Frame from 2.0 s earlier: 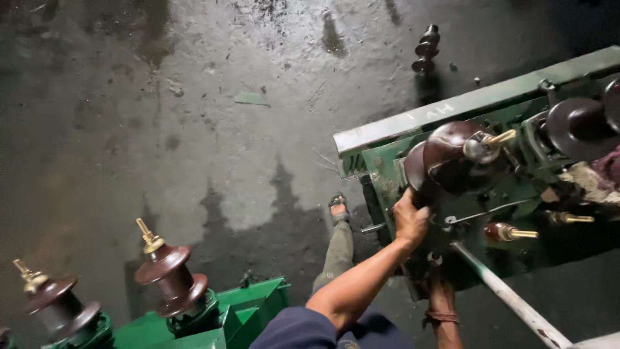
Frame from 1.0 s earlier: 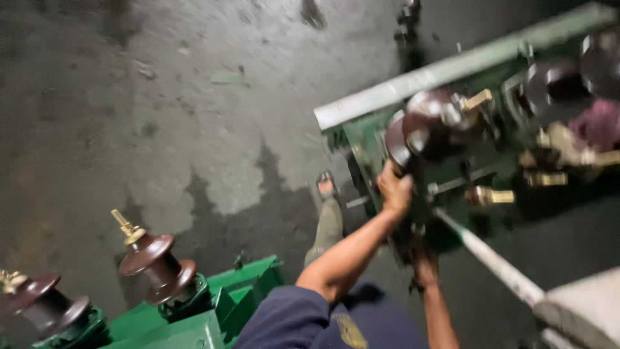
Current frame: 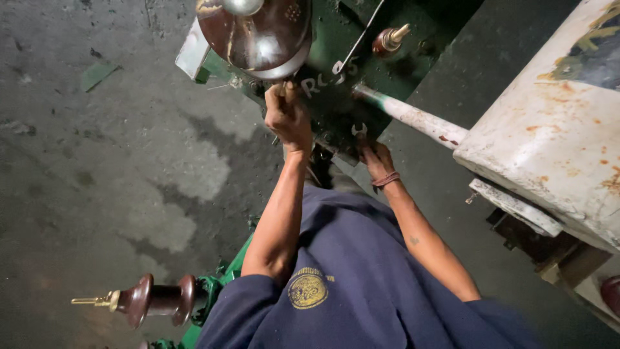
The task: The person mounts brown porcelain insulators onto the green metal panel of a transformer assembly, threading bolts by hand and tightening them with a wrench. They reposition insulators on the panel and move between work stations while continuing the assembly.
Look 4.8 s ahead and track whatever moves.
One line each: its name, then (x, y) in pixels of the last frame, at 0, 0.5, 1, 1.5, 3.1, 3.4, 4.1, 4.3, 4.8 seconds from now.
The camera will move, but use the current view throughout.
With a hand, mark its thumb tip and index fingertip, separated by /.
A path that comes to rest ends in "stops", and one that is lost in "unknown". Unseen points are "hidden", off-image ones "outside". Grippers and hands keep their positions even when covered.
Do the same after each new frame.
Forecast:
steel open-end wrench: (362, 142) (376, 153) (364, 148) (294, 97) (307, 87) (349, 97) (354, 115) (353, 117) (326, 102)
left hand: (292, 86)/(288, 88) (348, 38)/(352, 9) (285, 99)/(281, 89) (280, 83)/(287, 72) (291, 72)/(288, 73) (300, 60)/(283, 53) (304, 57)/(291, 41) (304, 58)/(294, 47) (285, 81)/(292, 59)
right hand: (359, 133)/(358, 150) (374, 145)/(374, 164) (365, 145)/(359, 164) (291, 99)/(288, 96) (304, 95)/(304, 93) (346, 103)/(341, 92) (338, 115)/(348, 124) (336, 120)/(345, 119) (323, 110)/(319, 102)

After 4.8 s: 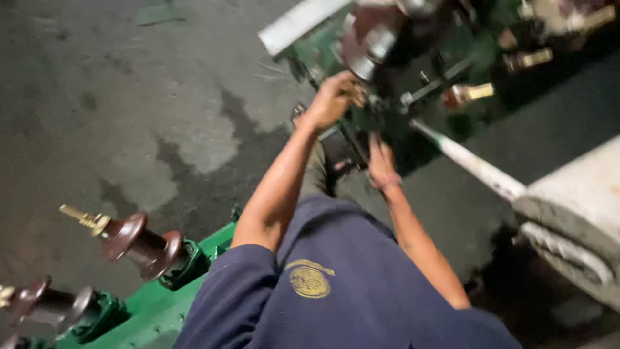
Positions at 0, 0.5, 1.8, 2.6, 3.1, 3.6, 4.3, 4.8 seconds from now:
steel open-end wrench: (374, 128) (358, 101) (386, 138) (390, 140) (367, 116) (362, 100) (379, 100) (374, 100)
left hand: (352, 94)/(369, 79) (363, 88)/(366, 81) (374, 90)/(363, 81) (369, 86)/(368, 77) (351, 98)/(367, 86) (354, 90)/(359, 91) (351, 94)/(364, 86) (353, 96)/(358, 89)
right hand: (370, 133)/(366, 126) (359, 86)/(336, 86) (392, 124)/(386, 124) (388, 127)/(383, 146) (367, 125)/(364, 116) (359, 90)/(353, 91) (375, 92)/(374, 95) (380, 83)/(380, 94)

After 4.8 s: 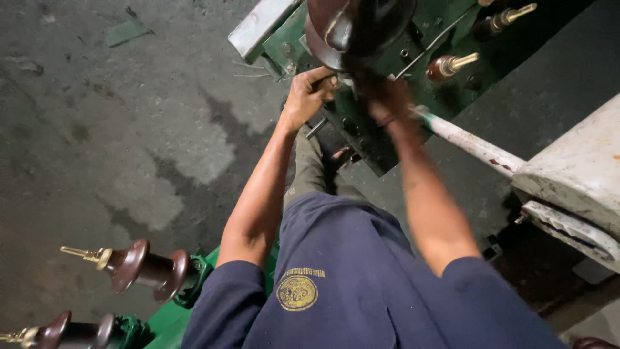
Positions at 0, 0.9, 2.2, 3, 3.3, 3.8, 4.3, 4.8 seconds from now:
steel open-end wrench: (356, 84) hidden (339, 89) (365, 129) (364, 131) (363, 137) stops
left hand: (334, 84)/(338, 76) (353, 66)/(340, 51) (332, 77)/(340, 75) (350, 78)/(337, 68) (351, 73)/(335, 66) (352, 74)/(337, 59) (350, 74)/(337, 66) (352, 75)/(335, 59)
right hand: (360, 66)/(362, 77) (382, 104)/(379, 106) (341, 74)/(323, 88) (361, 113)/(361, 114) (359, 117)/(356, 126) (358, 124)/(353, 137) (357, 126)/(355, 147) (355, 127)/(355, 146)

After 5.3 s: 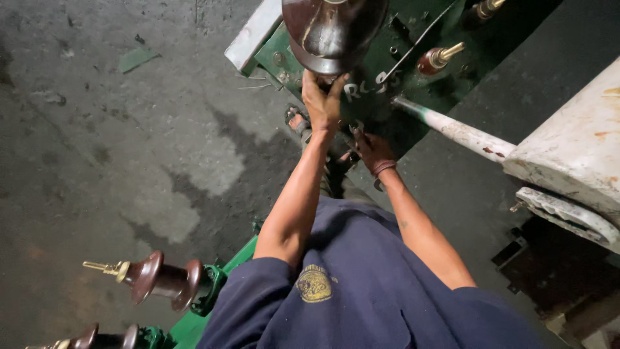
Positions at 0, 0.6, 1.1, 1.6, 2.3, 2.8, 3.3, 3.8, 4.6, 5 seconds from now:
left hand: (342, 78)/(326, 70) (344, 76)/(324, 68) (344, 76)/(323, 67) (346, 74)/(325, 69) (342, 75)/(328, 66) (345, 75)/(325, 61) (343, 64)/(327, 46) (339, 72)/(324, 49) (341, 74)/(321, 58) (344, 75)/(328, 69)
right hand: (353, 128)/(356, 148) (354, 129)/(356, 148) (354, 128)/(358, 148) (356, 128)/(358, 147) (355, 128)/(357, 148) (356, 127)/(359, 147) (357, 116)/(363, 138) (358, 115)/(363, 135) (354, 128)/(356, 146) (361, 119)/(367, 122)

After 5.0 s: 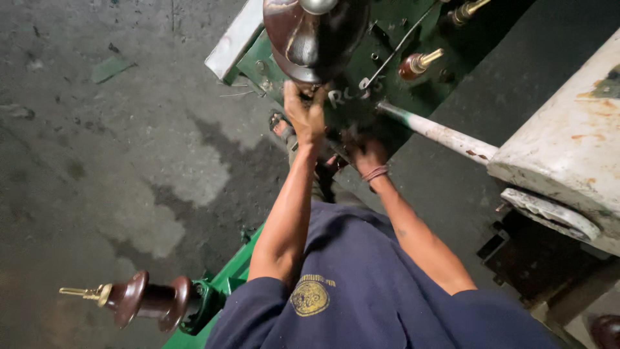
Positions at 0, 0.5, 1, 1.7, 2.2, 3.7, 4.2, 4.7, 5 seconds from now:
steel open-end wrench: (356, 143) (380, 55) (387, 54) (359, 95) stops
right hand: (346, 126)/(351, 129) (363, 55)/(389, 46) (368, 54)/(391, 45) (347, 93)/(365, 80) (342, 92)/(363, 78) (343, 88)/(363, 77) (344, 94)/(364, 72) (346, 93)/(363, 83) (348, 88)/(363, 83)

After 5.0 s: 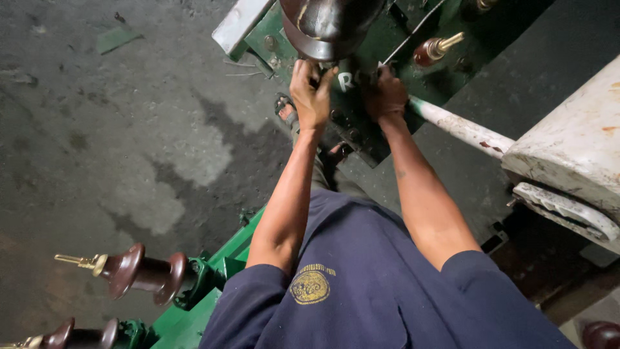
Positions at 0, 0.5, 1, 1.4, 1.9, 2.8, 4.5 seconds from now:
steel open-end wrench: (370, 82) (405, 68) (397, 75) (387, 85) (381, 88) (353, 84) hidden
left hand: (334, 71)/(319, 68) (332, 64)/(329, 66) (346, 88)/(349, 71) (358, 93)/(361, 75) (349, 89)/(349, 74) outside (330, 40)/(345, 46)
right hand: (359, 70)/(375, 67) (389, 53)/(392, 57) (378, 71)/(388, 72) (371, 80)/(386, 77) (363, 90)/(375, 90) (359, 106)/(357, 109) outside

